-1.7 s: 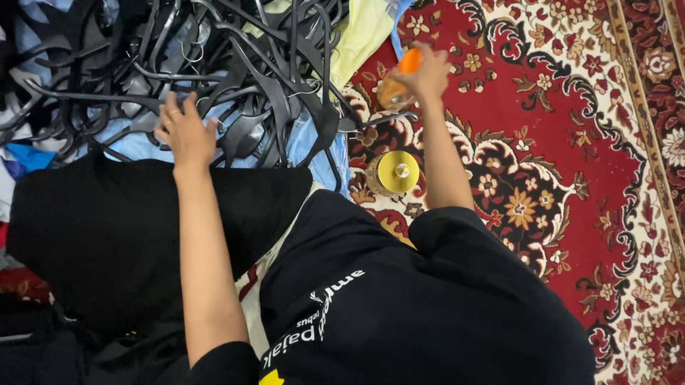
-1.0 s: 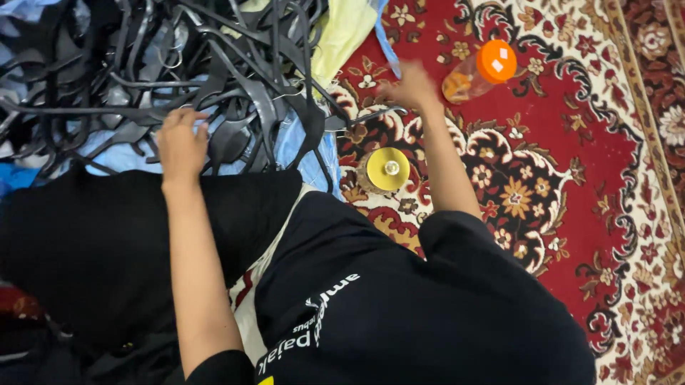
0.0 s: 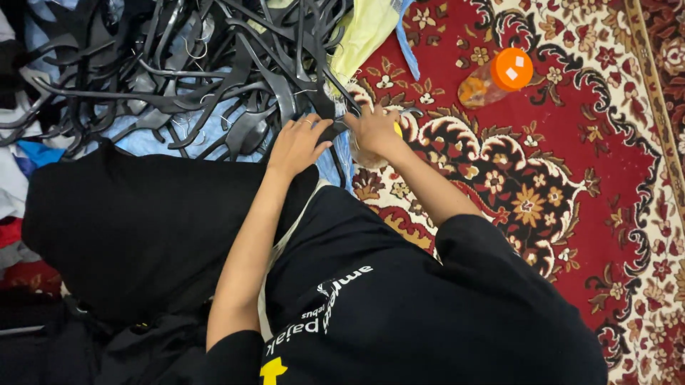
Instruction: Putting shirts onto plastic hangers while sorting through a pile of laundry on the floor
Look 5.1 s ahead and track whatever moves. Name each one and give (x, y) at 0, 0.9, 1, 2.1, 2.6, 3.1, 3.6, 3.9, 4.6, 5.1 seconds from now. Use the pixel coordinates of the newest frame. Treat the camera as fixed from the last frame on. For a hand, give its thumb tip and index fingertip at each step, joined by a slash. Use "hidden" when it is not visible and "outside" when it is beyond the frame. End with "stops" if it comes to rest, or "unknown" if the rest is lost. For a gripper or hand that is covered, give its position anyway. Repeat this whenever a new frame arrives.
clear jar with yellow lid: (375, 144) (474, 45) (476, 43) (474, 35) stops
tangled bunch of black hangers: (300, 96) (300, 96) (300, 96) (295, 95) (292, 87) (275, 52) (264, 53) (270, 64) (280, 68) (289, 69)
left hand: (328, 144)/(329, 122) (317, 137)/(328, 108) (316, 137)/(328, 107) (315, 147)/(297, 101) (309, 137)/(295, 96) (282, 99)/(269, 57) (270, 87)/(249, 38) (250, 99)/(233, 76) (307, 105)/(314, 91) (305, 108)/(311, 98)
right hand: (360, 135)/(347, 119) (462, 36)/(476, 21) (462, 33)/(477, 18) (316, 112)/(337, 108) (300, 118)/(329, 95) (274, 69)/(300, 58) (291, 36)/(297, 53) (335, 79)/(329, 84) (345, 61)/(349, 60) (358, 71)/(364, 63)

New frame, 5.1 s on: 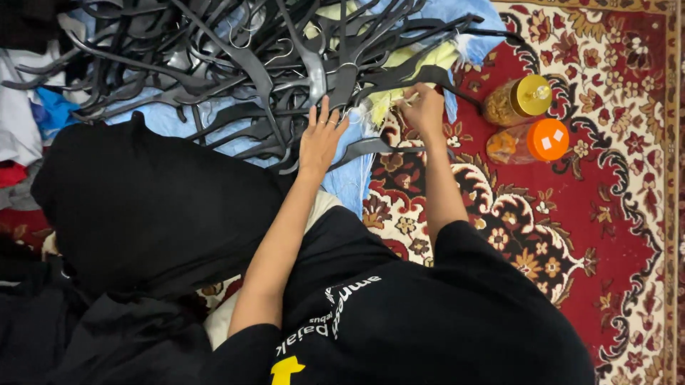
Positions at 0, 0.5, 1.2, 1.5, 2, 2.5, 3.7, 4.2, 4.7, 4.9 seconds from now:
tangled bunch of black hangers: (327, 80) (326, 80) (317, 77) (326, 78) (329, 78) (329, 76) (274, 45) (229, 26) (235, 34) (235, 34)
black plastic hanger: (369, 145) (369, 145) (369, 145) (369, 145) (369, 145) (369, 145) (369, 145) (369, 145) (379, 141) (424, 114)
left hand: (336, 128)/(344, 119) (337, 128)/(338, 129) (334, 132)/(339, 128) (334, 138)/(342, 133) (334, 137)/(342, 132) (332, 140)/(338, 131) (297, 111)/(295, 77) (257, 98)/(267, 87) (271, 111)/(279, 89) (272, 111)/(281, 90)
right hand: (397, 103)/(405, 97) (379, 104)/(389, 103) (421, 88)/(427, 91) (436, 93)/(440, 91) (415, 124)/(416, 122) (421, 120)/(431, 109) (363, 10)/(347, 14) (352, 104)/(355, 107) (395, 156)/(382, 136) (429, 137)/(424, 114)

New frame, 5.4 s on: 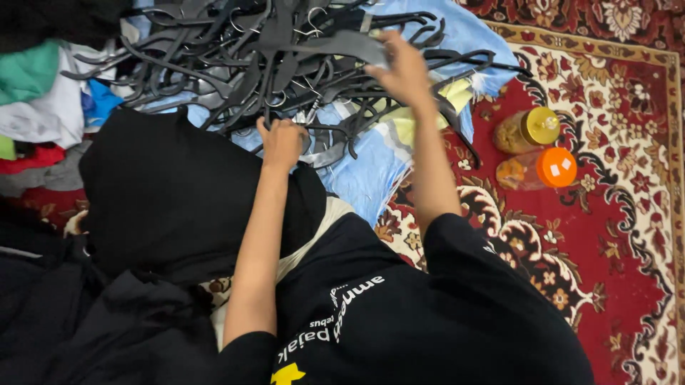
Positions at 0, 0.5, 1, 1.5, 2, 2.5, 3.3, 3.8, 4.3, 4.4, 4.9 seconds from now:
black plastic hanger: (348, 44) (329, 30) stops
black plastic hanger: (441, 105) (441, 105) (474, 67) (282, 36) (282, 10) stops
black plastic hanger: hidden (420, 92) (420, 92) (420, 92) (420, 92) (420, 92) (420, 92) (349, 65) (365, 117) (365, 117) (341, 101)
light blue and yellow cloth: (391, 130) (391, 130) (391, 130) (391, 130) (391, 130) (390, 138) (388, 128) (348, 91) (388, 91) (403, 90) (414, 97)
left hand: (296, 136)/(309, 137) (296, 135)/(305, 134) (298, 137)/(304, 135) (291, 134)/(293, 114) (290, 136)/(292, 126) (283, 129)/(282, 121) (300, 119)/(296, 116) (301, 119)/(293, 109) (320, 140)/(309, 142) (319, 143)/(311, 141) (317, 154)/(312, 153)
right hand: (365, 66)/(374, 39) (429, 82)/(422, 50) (471, 98)/(486, 85) (327, 78)/(338, 40) (391, 176)/(400, 182) (371, 206)/(384, 204) (355, 165)/(369, 156) (382, 15)/(410, 1) (388, 115)/(413, 117) (388, 130)/(425, 120) (363, 136)/(367, 119)

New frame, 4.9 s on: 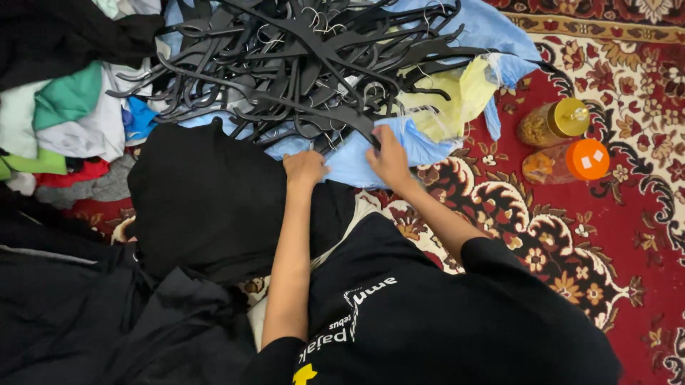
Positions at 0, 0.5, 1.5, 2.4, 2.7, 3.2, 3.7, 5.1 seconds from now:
black plastic hanger: (349, 117) (233, 99) (132, 253) (152, 364) (158, 378) (131, 313) (38, 274) (96, 271)
light blue and yellow cloth: (415, 126) (86, 195) stops
dark T-shirt with red print: (180, 329) (180, 329) (180, 329) (180, 329) outside outside outside (163, 374)
left hand: (327, 168)/(323, 167) (308, 139)/(302, 127) (127, 268)/(114, 261) outside outside outside outside outside
right hand: (371, 150)/(375, 134) (265, 126)/(269, 102) (135, 252)/(119, 247) (142, 357)/(111, 380) (156, 369)/(133, 381) (134, 313)/(104, 333) (50, 271)/outside (103, 276)/(80, 278)

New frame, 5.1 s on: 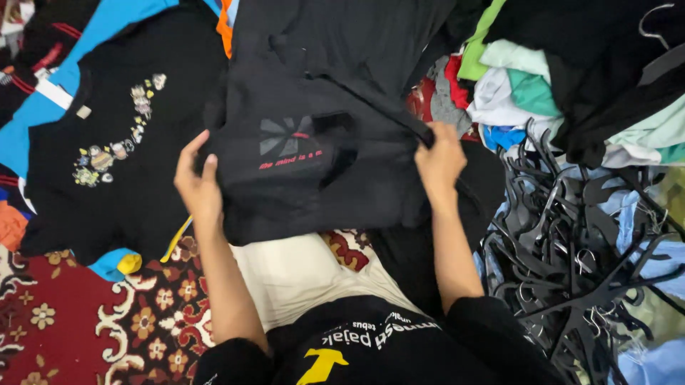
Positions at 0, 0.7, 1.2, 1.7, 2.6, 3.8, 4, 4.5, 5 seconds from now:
black plastic hanger: (420, 130) (436, 136) (396, 146) (526, 110) (439, 126) (346, 128) (345, 131) (320, 121) (295, 145)
dark T-shirt with red print: (316, 166) (313, 206) (326, 203) (342, 164) (343, 179) (342, 190) stops
left hand: (214, 157)/(205, 132) (266, 137)/(259, 124) (275, 141)/(268, 139) (239, 66)/(238, 52) (323, 102)/(308, 109) (345, 141)/(343, 118) (344, 131)/(330, 105) (308, 128)/(296, 115) (291, 155)/(277, 142)
right hand: (423, 142)/(428, 129) (435, 151)/(450, 141) (414, 162)/(414, 145) (514, 123)/(536, 117) (440, 139)/(453, 127) (345, 136)/(350, 122) (343, 139)/(347, 129) (355, 148)/(358, 132) (368, 148)/(375, 148)

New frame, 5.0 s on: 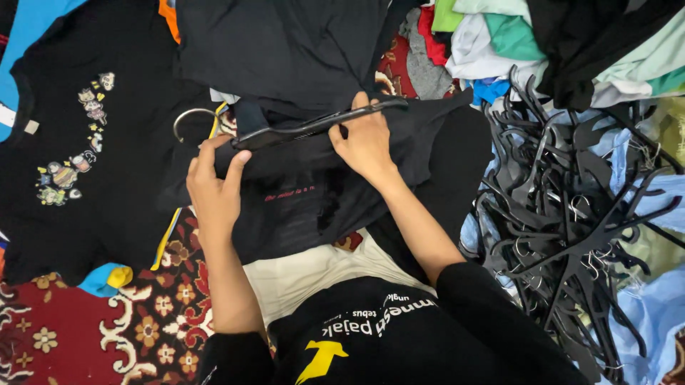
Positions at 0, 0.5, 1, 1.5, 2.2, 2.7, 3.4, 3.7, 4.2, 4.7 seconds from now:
black plastic hanger: (255, 138) (253, 141) (262, 130) (255, 143) (227, 166) (216, 169) (220, 168) (227, 171) (247, 190) (230, 188)
left hand: (249, 151)/(231, 139) (240, 154)/(233, 148) (238, 149)/(243, 136) (257, 145)/(262, 135) (224, 165)/(217, 158) (210, 173)/(208, 166) (215, 169)/(214, 164) (224, 173)/(219, 184) (246, 190)/(248, 180) (223, 184)/(232, 178)
right hand: (336, 128)/(345, 127) (358, 120)/(364, 113) (334, 121)/(335, 90) (325, 129)/(316, 125) (310, 138)/(298, 120) (324, 115)/(335, 111) (348, 90)/(347, 97) (346, 88)/(343, 78) (334, 86)/(333, 77) (339, 85)/(343, 97)

